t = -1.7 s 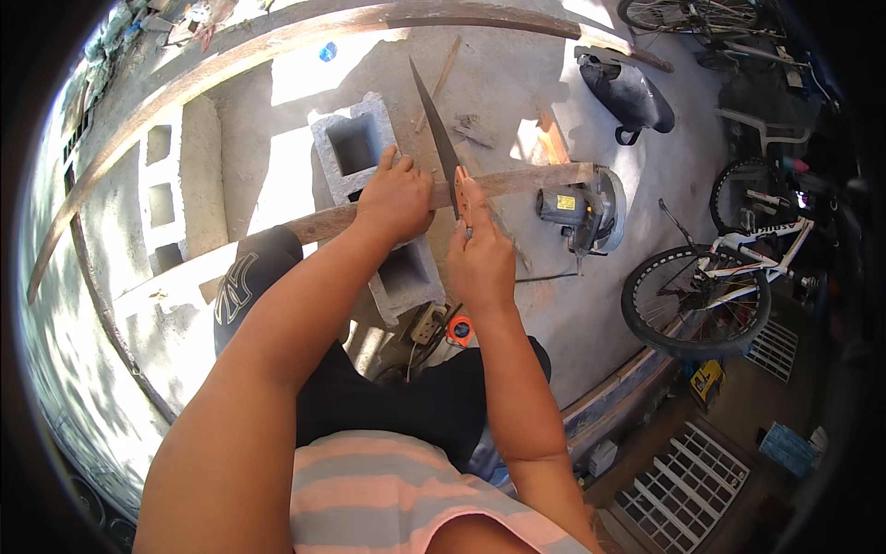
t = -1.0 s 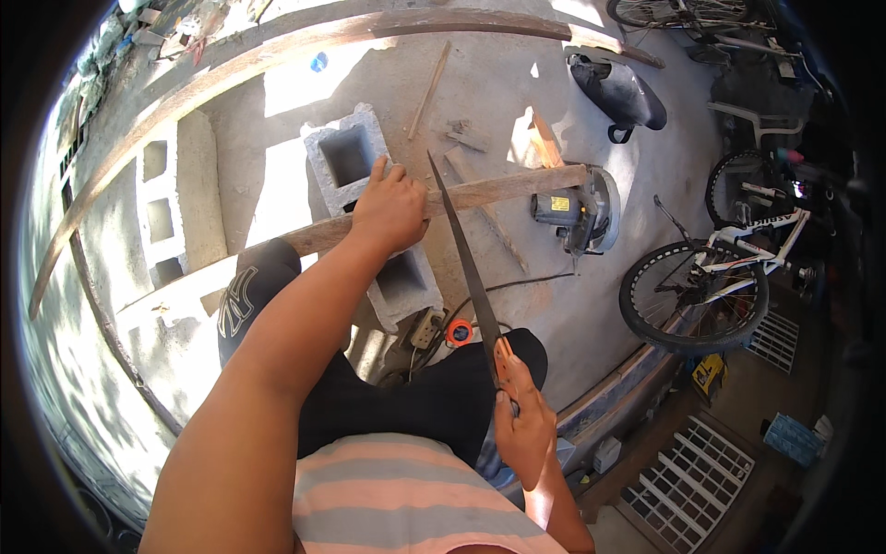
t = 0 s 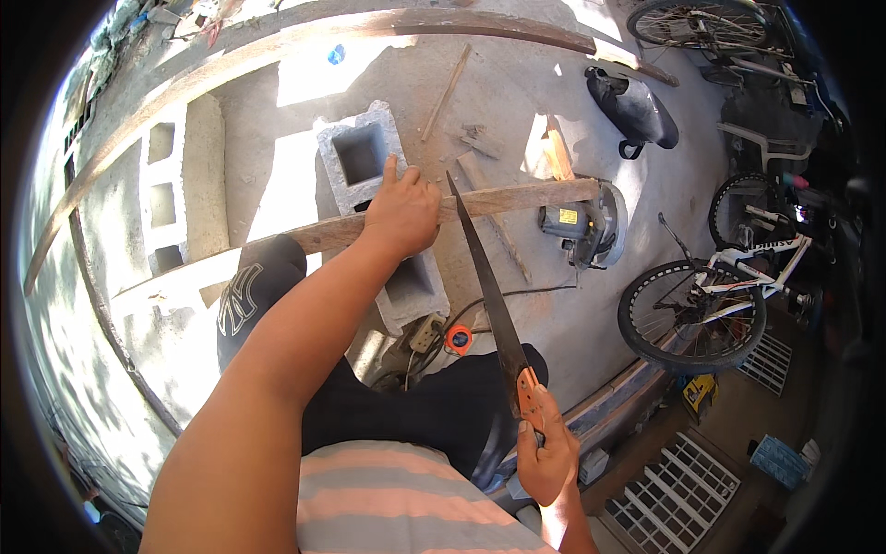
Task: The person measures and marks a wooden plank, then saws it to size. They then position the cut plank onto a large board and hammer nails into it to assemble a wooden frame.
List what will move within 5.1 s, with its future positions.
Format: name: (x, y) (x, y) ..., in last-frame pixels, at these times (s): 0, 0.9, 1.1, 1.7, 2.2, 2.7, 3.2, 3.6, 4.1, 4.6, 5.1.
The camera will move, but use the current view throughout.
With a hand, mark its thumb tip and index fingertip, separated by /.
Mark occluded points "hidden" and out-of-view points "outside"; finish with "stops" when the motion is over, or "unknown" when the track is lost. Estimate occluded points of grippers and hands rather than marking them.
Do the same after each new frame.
hand saw with orange handle: (498, 316) (495, 322) (473, 174) (472, 221) (467, 240) (482, 287) (504, 300) (488, 267) (494, 284) (494, 300) (464, 172)
left hand: (428, 224)/(418, 200) (423, 215)/(413, 195) (441, 218)/(429, 193) (433, 214)/(423, 192) (429, 225)/(416, 199) (428, 219)/(417, 199) (431, 212)/(419, 178) (430, 203)/(424, 185) (433, 218)/(425, 191) (431, 212)/(421, 182) (432, 216)/(422, 180)
right hand: (521, 402)/(532, 359) (518, 431)/(537, 390) (492, 263)/(505, 218) (488, 314)/(502, 267) (491, 331)/(502, 287) (505, 382)/(518, 340) (539, 400)/(546, 353) (522, 359)/(532, 310) (522, 376)/(532, 326) (524, 400)/(534, 356) (473, 248)/(491, 205)

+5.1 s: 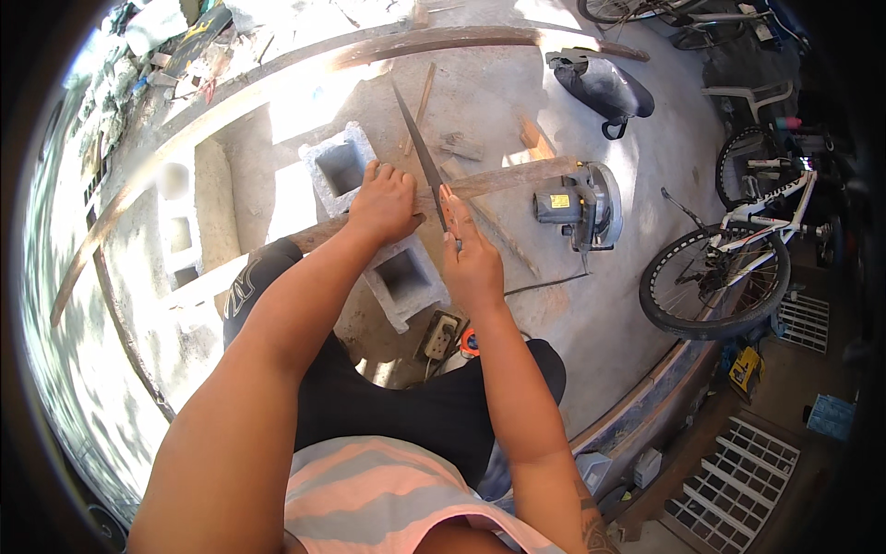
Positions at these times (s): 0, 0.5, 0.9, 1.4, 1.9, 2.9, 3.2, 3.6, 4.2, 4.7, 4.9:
hand saw with orange handle: (429, 166) (436, 175) (433, 169) (471, 289) (480, 296) (493, 319) (487, 274) (507, 250) (480, 221) (457, 250) (469, 266)
left hand: (418, 220)/(403, 189) (425, 229)/(408, 200) (416, 210)/(405, 193) (412, 211)/(410, 202) (409, 205)/(407, 198) (408, 209)/(406, 206) (404, 204)/(400, 206) (414, 211)/(410, 202) (407, 203)/(402, 198) (406, 206)/(402, 199) (412, 209)/(409, 202)
right hand: (452, 236)/(458, 190) (453, 240)/(463, 195) (449, 239)/(459, 195) (501, 390)/(511, 347) (507, 383)/(517, 335) (525, 412)/(534, 365) (524, 367)/(531, 317) (536, 353)/(552, 311) (499, 321)/(520, 281) (481, 335)/(493, 294) (494, 350)/(507, 308)

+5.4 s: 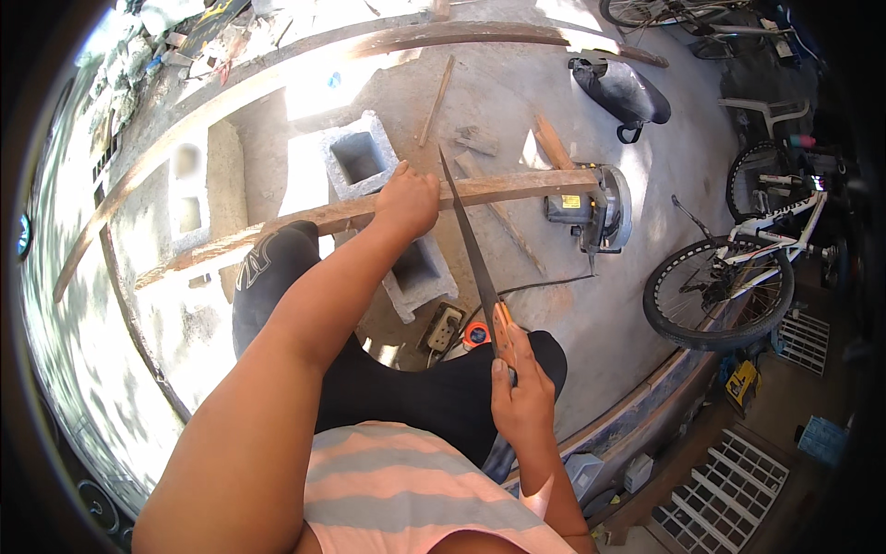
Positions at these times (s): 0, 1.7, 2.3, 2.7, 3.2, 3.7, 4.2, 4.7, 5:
hand saw with orange handle: (479, 270) (465, 242) (493, 300) (471, 267) (479, 276) (476, 284) (480, 294) (483, 292) (449, 157)
right hand: (497, 360)/(515, 319) (486, 329)/(496, 285) (512, 388)/(526, 345) (497, 362)/(509, 316) (501, 377)/(518, 331) (494, 374)/(513, 330) (500, 401)/(519, 357) (504, 400)/(520, 358) (467, 252)/(483, 212)

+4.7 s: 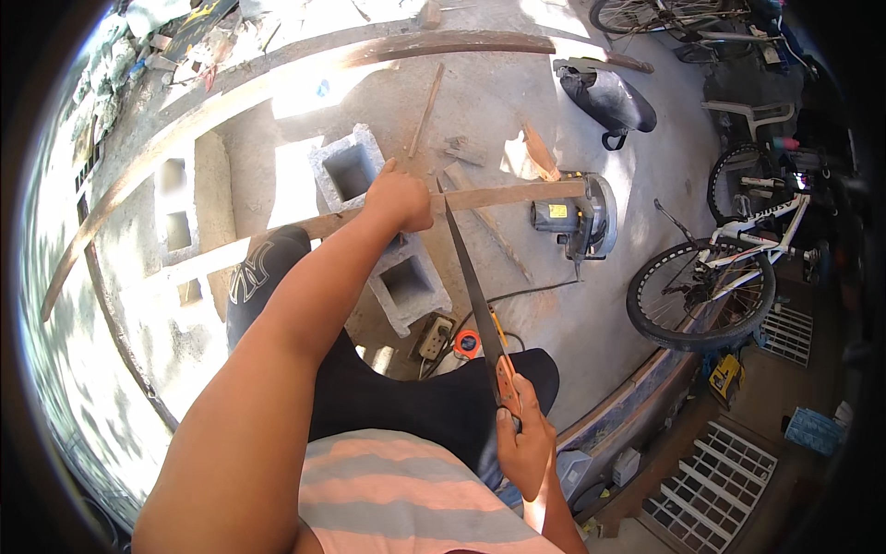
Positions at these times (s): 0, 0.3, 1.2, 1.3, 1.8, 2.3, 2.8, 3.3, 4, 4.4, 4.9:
hand saw with orange handle: (480, 307) (445, 172) (451, 166) (441, 188) (451, 224) (454, 233) (458, 251) (461, 263) (455, 232) (475, 296) (471, 288)
right hand: (504, 409)/(518, 369) (463, 267)/(478, 227) (467, 269)/(480, 230) (459, 276)/(471, 236) (469, 304)/(482, 261) (474, 314)/(487, 268) (479, 335)/(490, 288) (483, 344)/(495, 299) (471, 311)/(483, 271) (490, 360)/(504, 315) (490, 369)/(502, 327)

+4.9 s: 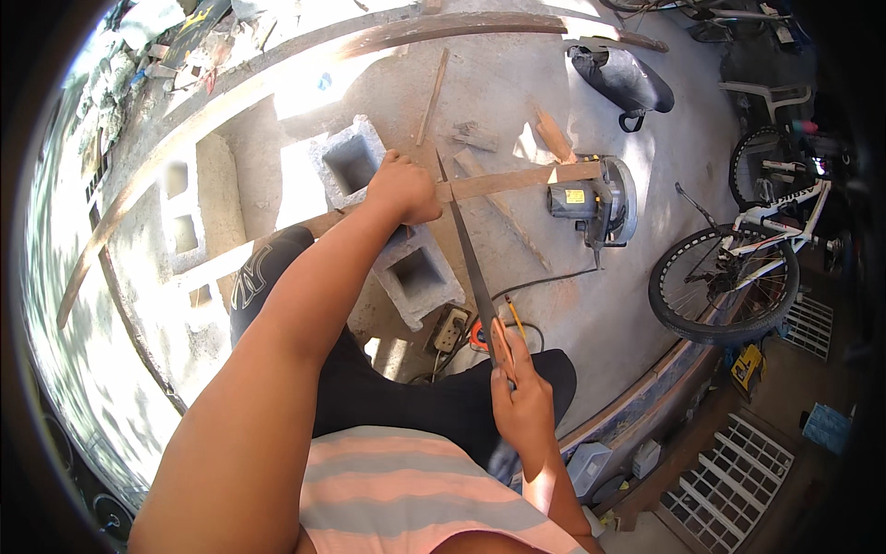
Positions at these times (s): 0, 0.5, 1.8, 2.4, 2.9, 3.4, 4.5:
hand saw with orange handle: (478, 284) (472, 267) (467, 231) (578, 247) (466, 285) (496, 256) (496, 256)
long wooden plank: (321, 223) (319, 218) (307, 221) (280, 223) (329, 183) (276, 233) (276, 233)
short sawn wood piece: hidden hidden (497, 179) (497, 179) (497, 179) (517, 178) (539, 317)
left hand: (427, 208)/(410, 201) (425, 204)/(408, 197) (426, 200)/(412, 175) (418, 197)/(411, 167) (416, 196)/(413, 162) (486, 177)/(479, 139) (498, 360)/(490, 329)
right hand: (500, 368)/(512, 324) (491, 353)/(502, 308) (489, 297)/(503, 256) (571, 282)/(594, 250) (494, 362)/(490, 344) (529, 331)/(532, 316) (479, 357)/(482, 350)

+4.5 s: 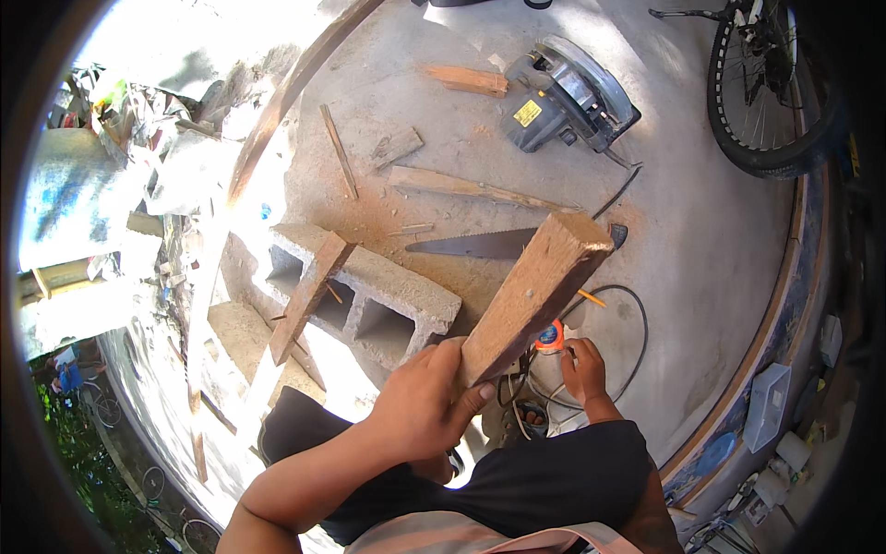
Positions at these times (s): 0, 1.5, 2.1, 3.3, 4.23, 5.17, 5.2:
short sawn wood piece: (519, 307) outside (772, 490) (826, 372) (823, 351) hidden hidden
claw hammer with wooden handle: hidden (671, 501) (671, 501) (721, 376) (695, 405) (794, 210) (800, 199)
left hand: (489, 391)/(466, 357) outside (755, 500)/(747, 488) (803, 397)/(799, 369) (802, 389)/(798, 367) unknown
right hand: (565, 355)/(565, 346) outside (654, 501)/(643, 510) (751, 402)/(744, 404) (743, 378)/(739, 377) (835, 420)/(830, 423) (841, 412)/(836, 415)

